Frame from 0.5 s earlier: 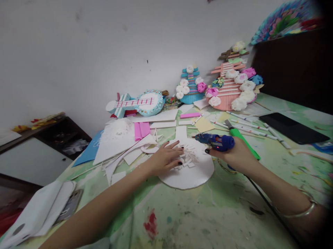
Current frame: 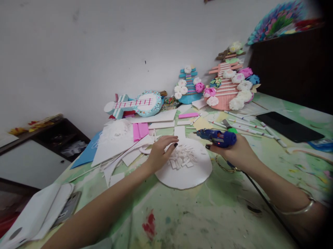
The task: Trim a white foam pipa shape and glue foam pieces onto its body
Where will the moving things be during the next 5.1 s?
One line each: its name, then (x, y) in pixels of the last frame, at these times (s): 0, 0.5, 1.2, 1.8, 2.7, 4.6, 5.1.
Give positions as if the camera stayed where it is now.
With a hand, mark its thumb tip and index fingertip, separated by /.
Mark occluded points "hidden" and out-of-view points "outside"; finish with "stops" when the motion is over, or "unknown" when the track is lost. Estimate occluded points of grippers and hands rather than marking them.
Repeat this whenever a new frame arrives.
blue hot glue gun: (219, 138) (226, 132) (226, 132) (224, 133) (221, 136) (199, 157) (180, 141)
pile of small white foam pieces: (183, 157) (175, 155) (185, 156) (188, 157) (186, 157) (173, 158) (173, 158)
left hand: (177, 145)/(181, 142) (210, 152)/(203, 149) (177, 152)/(177, 154) (186, 155)/(185, 160) (176, 158)/(183, 155) (133, 147)/(134, 149) (131, 147)/(135, 148)
right hand: (209, 146)/(210, 141) (214, 140)/(219, 142) (214, 140)/(219, 140) (213, 141)/(216, 139) (210, 144)/(212, 139) (194, 168)/(199, 164) (177, 152)/(180, 150)

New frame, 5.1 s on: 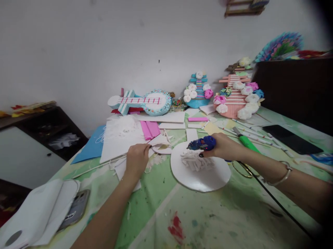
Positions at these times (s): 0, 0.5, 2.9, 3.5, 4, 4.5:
blue hot glue gun: (203, 144) (200, 141) (226, 142) (219, 139) (222, 144) (228, 148)
left hand: (149, 145)/(150, 147) (153, 147)/(154, 150) (158, 150)/(159, 148) (158, 150)/(159, 148) (205, 163)/(209, 147) (228, 166)/(231, 150)
right hand: (201, 155)/(201, 152) (200, 153)/(198, 147) (220, 151)/(221, 149) (214, 149)/(216, 144) (217, 156)/(214, 150) (220, 159)/(226, 159)

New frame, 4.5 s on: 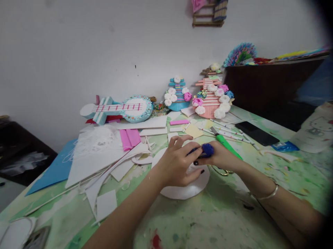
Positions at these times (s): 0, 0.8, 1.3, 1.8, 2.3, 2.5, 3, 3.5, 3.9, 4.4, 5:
blue hot glue gun: (203, 151) (208, 155) (205, 156) (206, 150) (206, 156) (192, 156) (183, 141) (205, 148) (197, 156) (182, 155) (193, 146)
left hand: (202, 170)/(204, 153) (212, 156)/(212, 156) (208, 154)/(209, 152) (208, 147)/(205, 147) (205, 153)/(205, 152) (189, 153)/(190, 150) (179, 138)/(179, 135) (201, 145)/(200, 141) (191, 150)/(188, 142) (179, 148)/(177, 143) (188, 138)/(201, 127)
right hand: (196, 163)/(202, 161) (198, 167)/(206, 165) (199, 165)/(206, 164) (201, 157)/(210, 159) (203, 166)/(213, 167) (191, 167)/(199, 167) (181, 149)/(189, 148) (202, 157)/(213, 157) (194, 167)/(207, 167) (181, 167)/(189, 166) (194, 152)/(202, 152)

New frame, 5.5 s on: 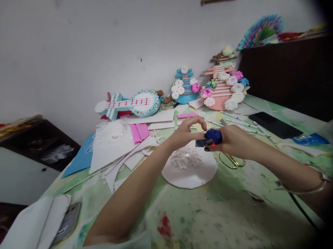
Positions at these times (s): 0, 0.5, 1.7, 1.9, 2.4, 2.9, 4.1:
blue hot glue gun: (210, 138) (214, 129) (202, 134) (211, 138) (211, 151) (191, 157) (191, 159)
left hand: (206, 136)/(207, 130) (207, 141)/(210, 128) (194, 137)/(199, 129) (202, 144)/(208, 134) (203, 153)/(207, 147) (183, 156)/(190, 150) (155, 149)/(165, 152)
right hand: (207, 149)/(218, 148) (208, 139)/(221, 139) (199, 141)/(208, 142) (208, 146)/(219, 147) (207, 159)/(222, 160) (190, 163)/(202, 162) (190, 165)/(204, 168)

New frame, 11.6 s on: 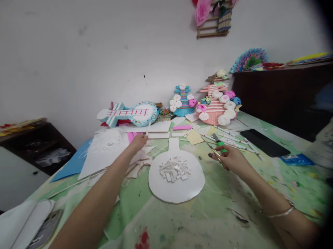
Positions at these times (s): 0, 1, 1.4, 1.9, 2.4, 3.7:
gold scissors: (219, 157) (188, 181) (191, 175) (189, 167) (190, 164) (185, 184)
narrow white foam strip: hidden (167, 148) (169, 148) (173, 153) (167, 148) (160, 151)
right hand: (210, 154)/(214, 154) (176, 171)/(183, 190) (179, 168)/(184, 182) (177, 169)/(182, 169) (179, 165)/(185, 165) (172, 176)/(182, 193)

